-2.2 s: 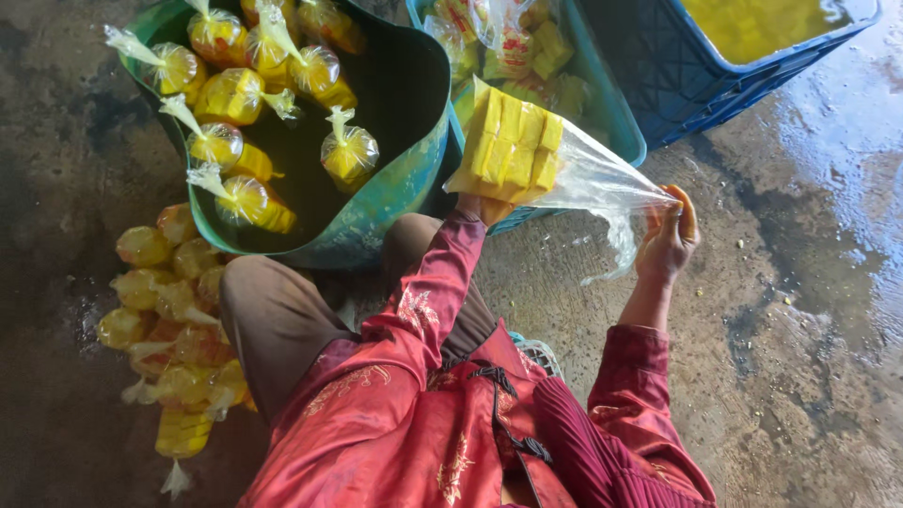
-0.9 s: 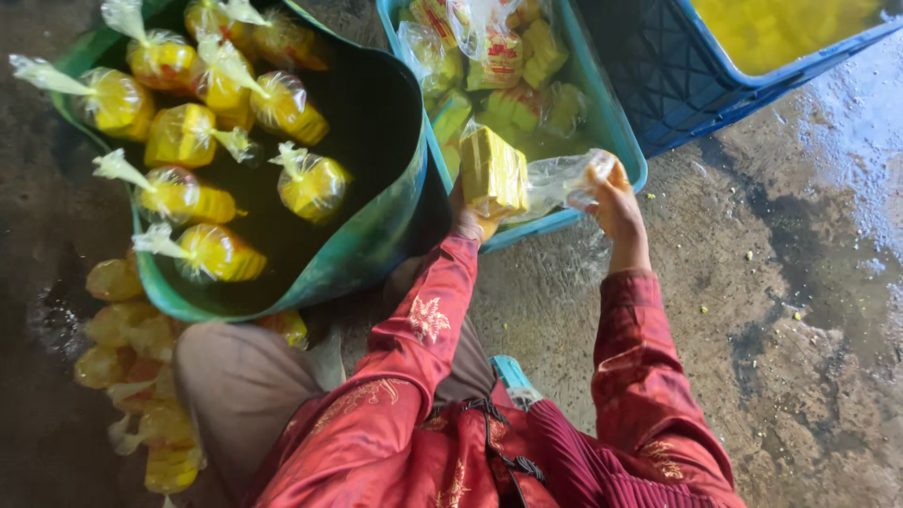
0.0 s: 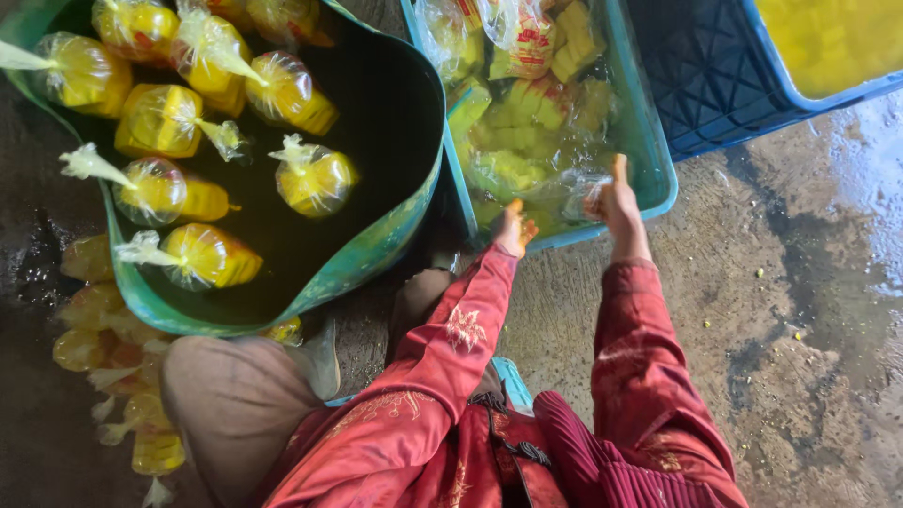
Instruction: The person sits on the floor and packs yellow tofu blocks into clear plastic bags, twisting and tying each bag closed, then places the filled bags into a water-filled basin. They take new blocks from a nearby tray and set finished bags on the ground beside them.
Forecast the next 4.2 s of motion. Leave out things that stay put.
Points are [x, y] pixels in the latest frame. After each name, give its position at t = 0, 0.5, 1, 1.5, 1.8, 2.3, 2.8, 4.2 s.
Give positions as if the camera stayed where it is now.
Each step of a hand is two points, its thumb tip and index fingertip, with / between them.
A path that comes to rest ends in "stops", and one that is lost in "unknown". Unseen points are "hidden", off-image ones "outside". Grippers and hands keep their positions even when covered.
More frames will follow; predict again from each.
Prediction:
clear plastic bag of yellow tofu: [514, 176] [548, 172] [592, 200] [535, 197] [531, 180] [679, 229] [755, 269] [588, 175]
left hand: [518, 189]/[524, 198] [563, 226]/[570, 227] [560, 178]/[616, 167] [501, 182]/[543, 163] [491, 164]/[528, 156] [677, 191]/[661, 165] [588, 232]/[584, 203] [535, 176]/[569, 150]
right hand: [606, 151]/[586, 178] [603, 111]/[603, 117] [901, 194]/[872, 192] [745, 262]/[732, 245] [694, 237]/[687, 233] [714, 216]/[665, 192] [826, 264]/[761, 232] [715, 240]/[700, 240]

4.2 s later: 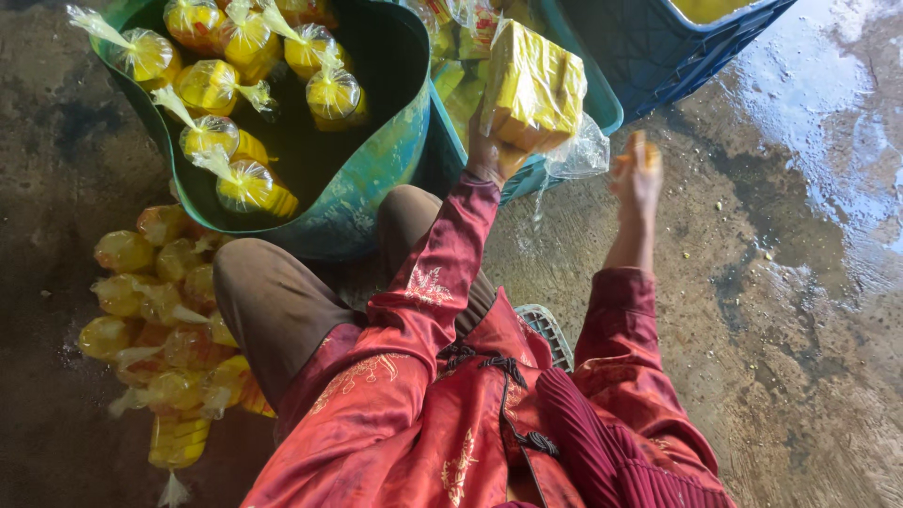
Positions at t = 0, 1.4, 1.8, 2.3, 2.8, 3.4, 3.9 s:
clear plastic bag of yellow tofu: [535, 87] [279, 64] [311, 132] [352, 179] [332, 158] [304, 110] [321, 118]
left hand: [495, 93]/[517, 74] [182, 84]/[223, 52] [287, 51]/[258, 12] [331, 168]/[331, 175] [296, 111]/[289, 101] [266, 37]/[269, 32] [351, 84]/[299, 48]
right hand: [641, 128]/[635, 144] outside [294, 69]/[294, 83] [335, 159]/[348, 167] [333, 109]/[309, 94] [291, 74]/[283, 25] [269, 63]/[274, 48]

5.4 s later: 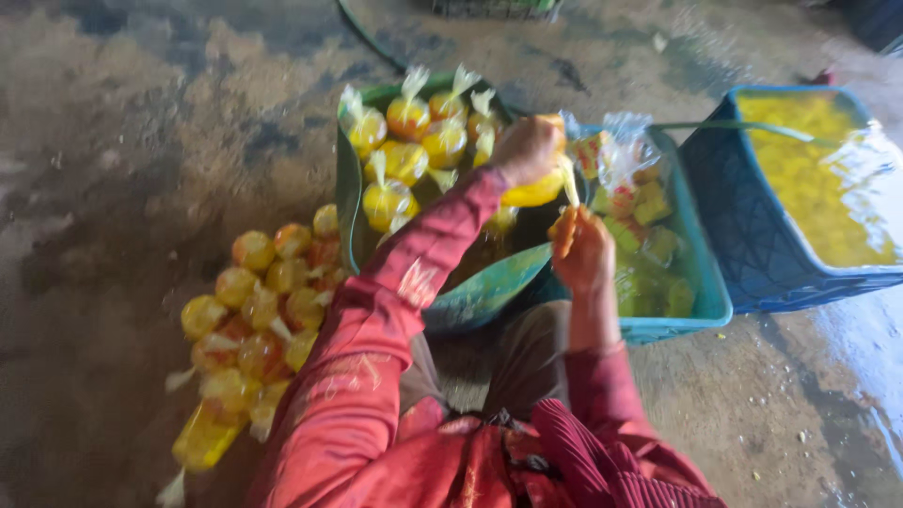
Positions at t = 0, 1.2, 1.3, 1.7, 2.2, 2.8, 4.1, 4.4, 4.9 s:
clear plastic bag of yellow tofu: [535, 181] [472, 226] [469, 229] [461, 248] [458, 241] [462, 230] [465, 234] stops
left hand: [566, 158]/[556, 152] [479, 180]/[473, 180] [475, 185]/[465, 188] [457, 206]/[451, 201] [462, 216]/[457, 213] [462, 212]/[456, 211] [461, 228]/[460, 223] stops
right hand: [586, 209]/[574, 214] [475, 201]/[481, 193] [464, 204]/[471, 199] [451, 218]/[459, 215] [450, 224]/[457, 211] [469, 228]/[470, 219] [472, 231]/[471, 228] [478, 233]/[476, 224] [469, 235]/[468, 222]

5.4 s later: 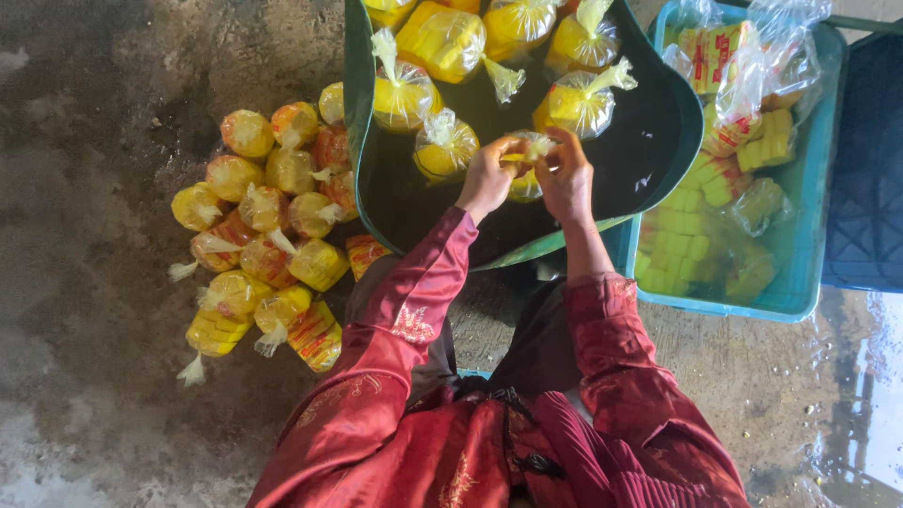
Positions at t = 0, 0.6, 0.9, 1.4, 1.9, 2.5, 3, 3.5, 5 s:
clear plastic bag of yellow tofu: [525, 169] [517, 175] [520, 178] [521, 189] [522, 194] [521, 191] [521, 191] [528, 185] [676, 273]
left hand: [520, 160]/[529, 140] [506, 136]/[515, 126] [509, 135]/[517, 130] [524, 152]/[525, 146] [530, 160]/[530, 155] [530, 159]/[531, 155] [528, 156]/[529, 151] [552, 180]/[557, 145] [775, 118]/[766, 116]
right hand: [538, 160]/[548, 130] [544, 166]/[533, 153] [546, 165]/[534, 152] [544, 163]/[541, 162] [543, 168]/[544, 166] [545, 168]/[544, 165] [544, 171]/[540, 163] [546, 166]/[540, 153] [671, 160]/[678, 139]

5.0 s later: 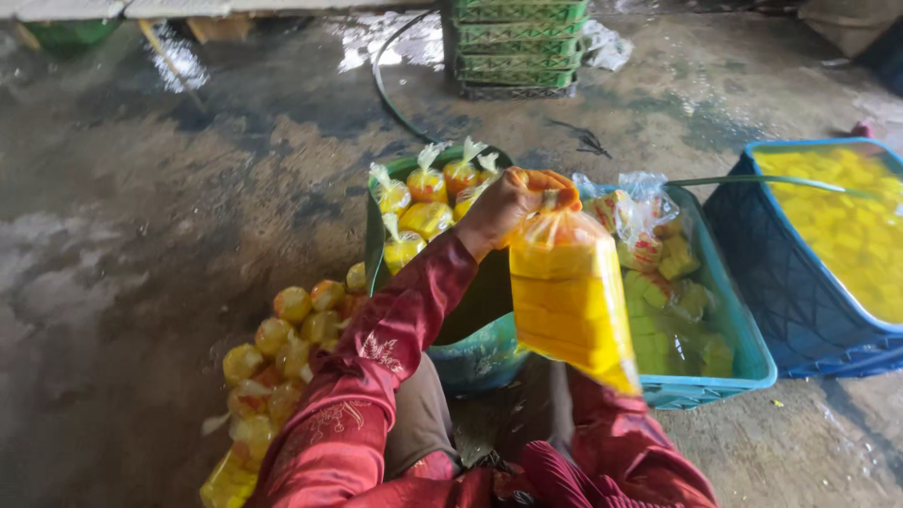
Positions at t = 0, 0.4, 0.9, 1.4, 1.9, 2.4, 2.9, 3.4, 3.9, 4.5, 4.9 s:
clear plastic bag of yellow tofu: [570, 296] [489, 279] [480, 296] [475, 311] [478, 290] [479, 298] [476, 313] [476, 303] [468, 301] [477, 288] [490, 289]
left hand: [567, 196]/[573, 201] [499, 232]/[491, 232] [482, 261]/[476, 248] [474, 291]/[471, 291] [473, 293]/[470, 283] [482, 299]/[474, 282] [488, 295]/[484, 278] [476, 292]/[471, 276] [463, 290]/[458, 279] [472, 297]/[478, 293] [483, 302]/[484, 298]
right hand: [553, 242]/[553, 230] [525, 262]/[513, 249] [477, 271]/[482, 266] [471, 293]/[481, 288] [480, 299]/[482, 287] [485, 300]/[486, 299] [488, 290]/[486, 287] [485, 293]/[482, 293] [470, 301]/[475, 306] [475, 293]/[473, 303] [493, 286]/[491, 296]

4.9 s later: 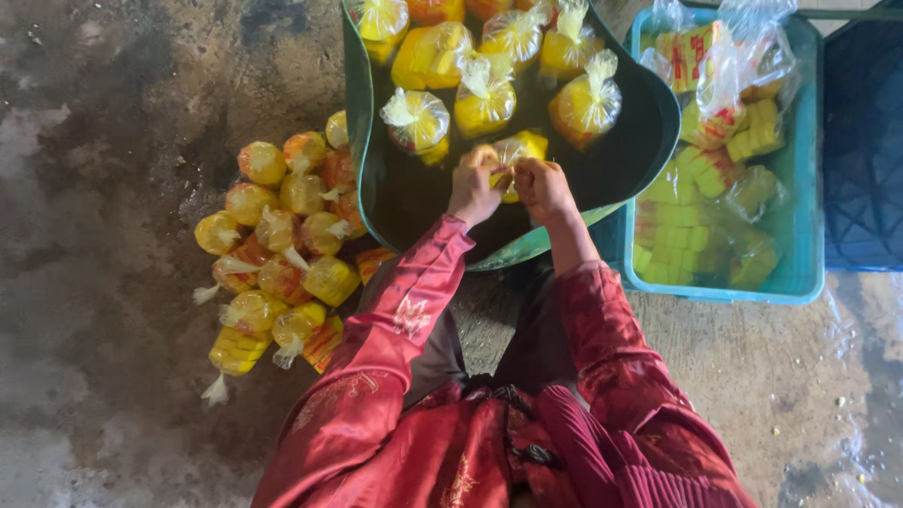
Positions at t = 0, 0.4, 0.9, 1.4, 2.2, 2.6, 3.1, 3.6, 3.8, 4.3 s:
clear plastic bag of yellow tofu: [516, 162] [516, 185] [507, 192] [501, 194] [489, 177] stops
clear plastic bag of yellow tofu with red print: hidden hidden hidden hidden [686, 232] [716, 256] [780, 297] [703, 301] [698, 286] [685, 272]
left hand: [505, 175]/[506, 170] [504, 169]/[506, 159] [500, 189]/[510, 178] [480, 188]/[480, 170] [467, 164]/[465, 144] [653, 312]/[661, 310] [761, 287]/[810, 299] [693, 279]/[733, 282] [685, 266]/[727, 265] [674, 268]/[718, 255]
right hand: [521, 158]/[518, 172] [525, 165]/[517, 182] [517, 193]/[520, 208] [738, 206]/[743, 204] [759, 256]/[734, 257] [765, 229]/[757, 231] outside [851, 401]/[833, 386] [824, 385]/[808, 370] [791, 348]/[771, 344]

